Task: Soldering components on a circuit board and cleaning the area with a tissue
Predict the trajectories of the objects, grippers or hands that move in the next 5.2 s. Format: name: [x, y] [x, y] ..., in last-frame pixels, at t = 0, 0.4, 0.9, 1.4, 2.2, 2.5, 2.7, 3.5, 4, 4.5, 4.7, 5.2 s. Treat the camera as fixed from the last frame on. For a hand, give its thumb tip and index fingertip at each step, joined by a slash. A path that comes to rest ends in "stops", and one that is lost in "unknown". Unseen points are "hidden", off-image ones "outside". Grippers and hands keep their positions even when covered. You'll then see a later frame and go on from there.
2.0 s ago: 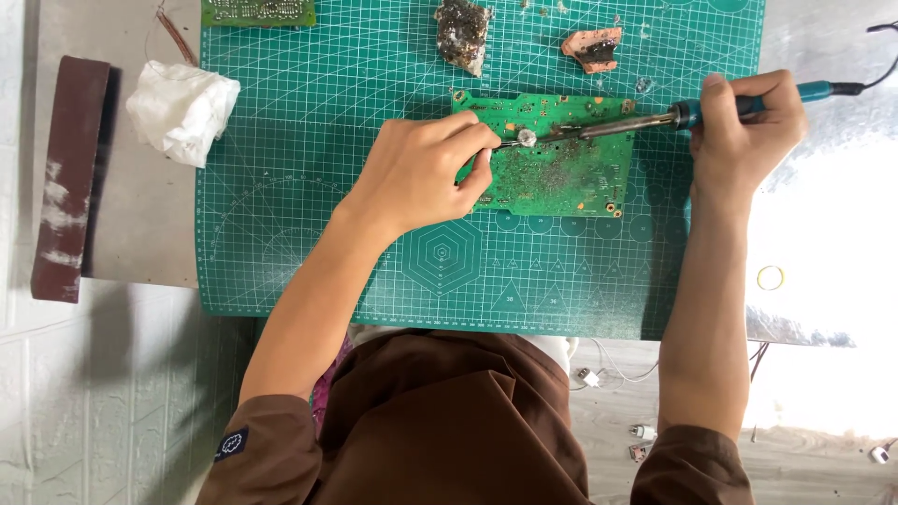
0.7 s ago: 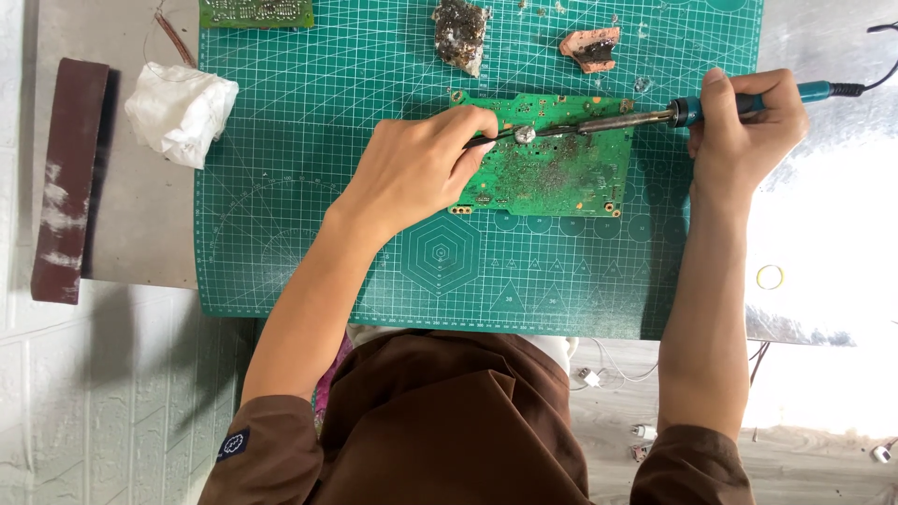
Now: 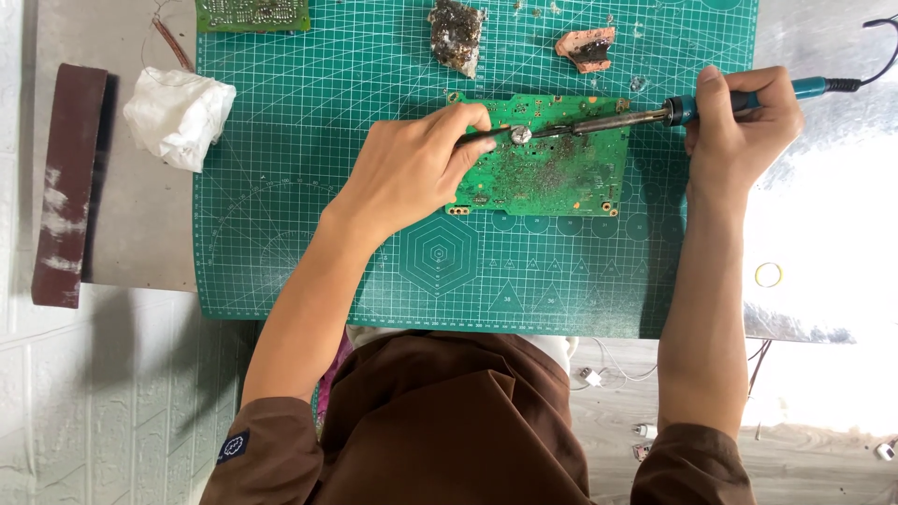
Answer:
teal soldering iron: [678, 109] [676, 111] [675, 109] [689, 104] [744, 84] [717, 67] [706, 73] [691, 81] [697, 78] [691, 70] stops
black tweezers: [474, 136] [480, 123] [465, 143] [459, 134] [386, 77] [401, 101] [393, 108] stops
crumpled white tissue: [178, 115] [178, 115] [178, 115] [178, 115] [178, 115] [178, 115] [178, 115] [211, 112] [148, 155] [101, 165] [287, 224] [508, 299]
small copper wire bundle: [173, 45] [173, 45] [173, 45] [173, 45] [173, 45] [173, 45] [173, 45] [158, 66] [241, 113] [148, 140] stops
left hand: [485, 144]/[478, 129] [477, 127]/[477, 125] [472, 140]/[469, 141] [460, 135]/[468, 133] [364, 86]/[383, 69] [390, 102]/[397, 94] [365, 77]/[372, 69] [205, 109]/[204, 100] [132, 164]/outside [76, 175]/outside [278, 240]/[227, 213] [494, 335]/[525, 283]
right hand: [710, 66]/[717, 100] [706, 68]/[711, 101] [707, 68]/[712, 98] [728, 61]/[729, 91] [782, 77]/[779, 75] [758, 51]/[747, 54] [733, 64]/[726, 73] [710, 84]/[704, 75] [708, 87]/[711, 73] [736, 71]/[742, 55] [646, 137]/[651, 152] [513, 319]/[514, 275]

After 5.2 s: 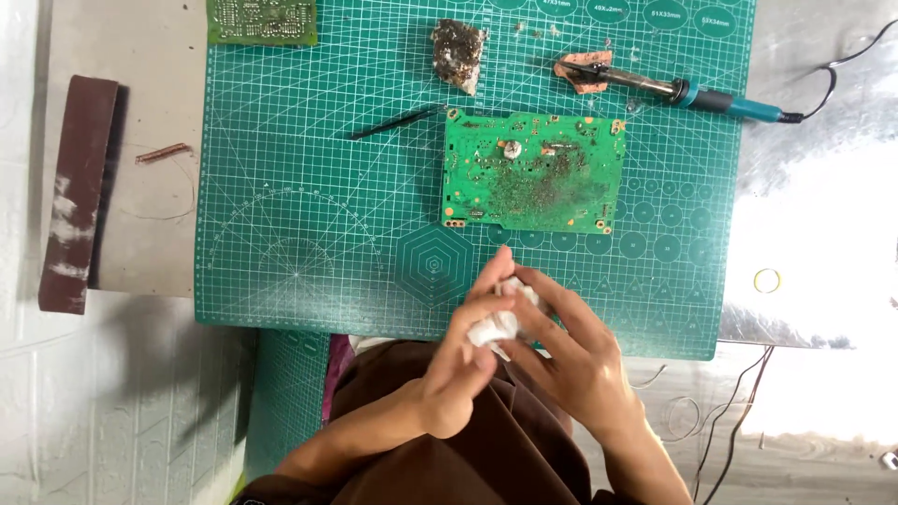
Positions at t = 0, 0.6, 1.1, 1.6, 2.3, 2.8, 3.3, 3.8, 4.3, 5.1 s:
crumpled white tissue: [501, 317] [587, 244] [589, 241] [577, 145] [564, 159] [564, 176] [561, 197] [617, 214] [579, 235] [615, 231]
left hand: [485, 353]/[517, 303] [487, 230]/[509, 108] [501, 231]/[514, 106] [497, 229]/[518, 109] [496, 226]/[512, 108] [495, 229]/[511, 112] [496, 230]/[511, 110] [500, 234]/[515, 120] [553, 254]/[561, 226] [522, 240]/[549, 148]
right hand: [506, 337]/[508, 294] [613, 240]/[604, 226] [605, 245]/[596, 227] [573, 157]/[580, 133] [582, 170]/[561, 157] [578, 189]/[551, 183] [589, 211]/[547, 212] [633, 222]/[644, 191] [594, 239]/[600, 221] [612, 238]/[632, 209]

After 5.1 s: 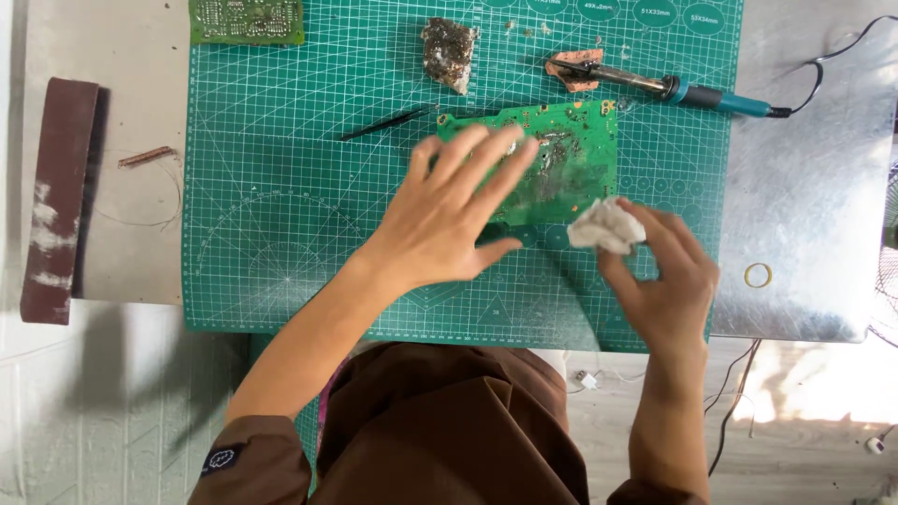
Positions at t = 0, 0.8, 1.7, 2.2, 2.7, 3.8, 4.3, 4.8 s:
teal soldering iron: [675, 90] [675, 90] [675, 90] [675, 90] [675, 90] [704, 89] [677, 118] [634, 154]
black tweezers: [387, 122] [387, 122] [387, 122] [387, 122] hidden [430, 126] [470, 141] [436, 168]
crumpled white tissue: [606, 226] [543, 208] [553, 169] [540, 232] [693, 185] stops
large green circuit board: [529, 166] [530, 170] [531, 168] [530, 166] [506, 158] stops
round silver solder lump: [499, 146] [499, 146] [499, 146] [499, 146] [499, 146] [499, 146] [499, 146] [504, 197]
left hand: [513, 237]/[538, 144] [502, 227]/[500, 107] [502, 226]/[503, 111] [501, 226]/[499, 113] [484, 177]/[471, 85] [410, 121]/[412, 127] [458, 142]/[459, 147] [432, 172]/[430, 175]
right hand: [603, 233]/[622, 203] [542, 210]/[546, 196] [565, 181]/[559, 164] [553, 246]/[541, 216] [747, 177]/[744, 138] [760, 75]/[773, 91] [732, 91]/[747, 103] [688, 108]/[709, 118]

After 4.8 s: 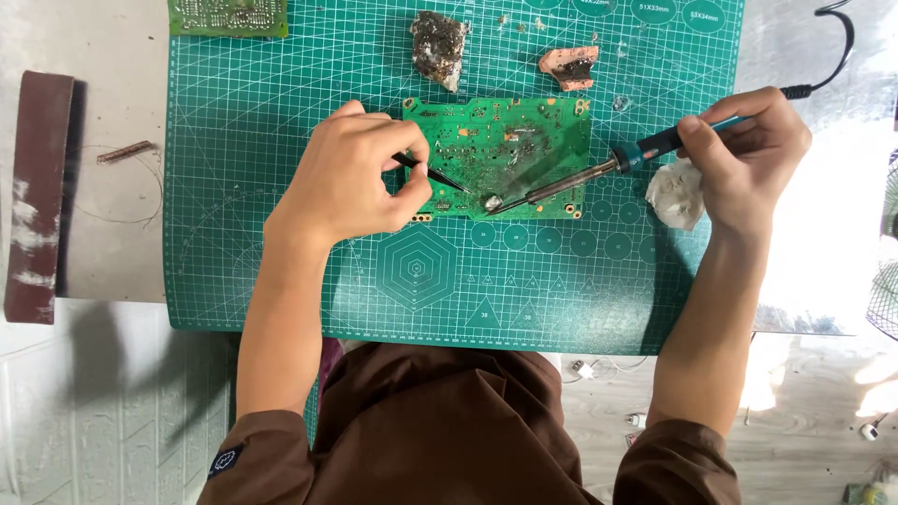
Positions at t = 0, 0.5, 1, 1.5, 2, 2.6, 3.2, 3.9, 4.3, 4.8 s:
teal soldering iron: [629, 157] [660, 120] [676, 165] [614, 230] [652, 221] [673, 141] [662, 146] [664, 145] [664, 150] [677, 141]
black tweezers: [424, 170] [418, 170] [429, 182] [427, 181] [426, 180] [443, 155] [453, 149] [457, 157] [458, 161] [466, 158]
round silver solder lump: [492, 203] [488, 188] [488, 188] [490, 188] [521, 170] [510, 162] [513, 168] [513, 168] [514, 166] [520, 151]
left hand: [419, 174]/[417, 177] [425, 178]/[416, 180] [427, 181]/[419, 185] [426, 184]/[418, 189] [424, 181]/[416, 185] [447, 154]/[438, 156] [450, 148]/[444, 150] [453, 154]/[453, 154] [459, 159]/[458, 157] [466, 159]/[463, 155]
right hand: [685, 111]/[706, 122] [732, 80]/[752, 97] [748, 167]/[756, 192] [682, 228]/[694, 254] [723, 225]/[729, 254] [744, 101]/[761, 127] [734, 112]/[745, 136] [736, 113]/[747, 138] [735, 116]/[746, 139] [753, 115]/[763, 140]

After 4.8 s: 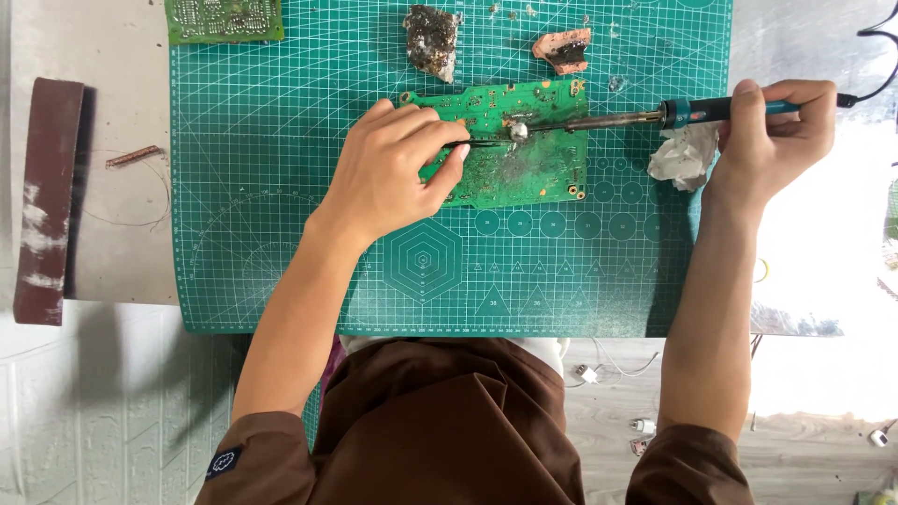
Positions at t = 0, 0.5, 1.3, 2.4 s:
teal soldering iron: [675, 114] [674, 114] [678, 114] [721, 79]
right hand: [750, 84]/[763, 107] [747, 83]/[760, 106] [750, 85]/[763, 108] [795, 71]/[801, 93]

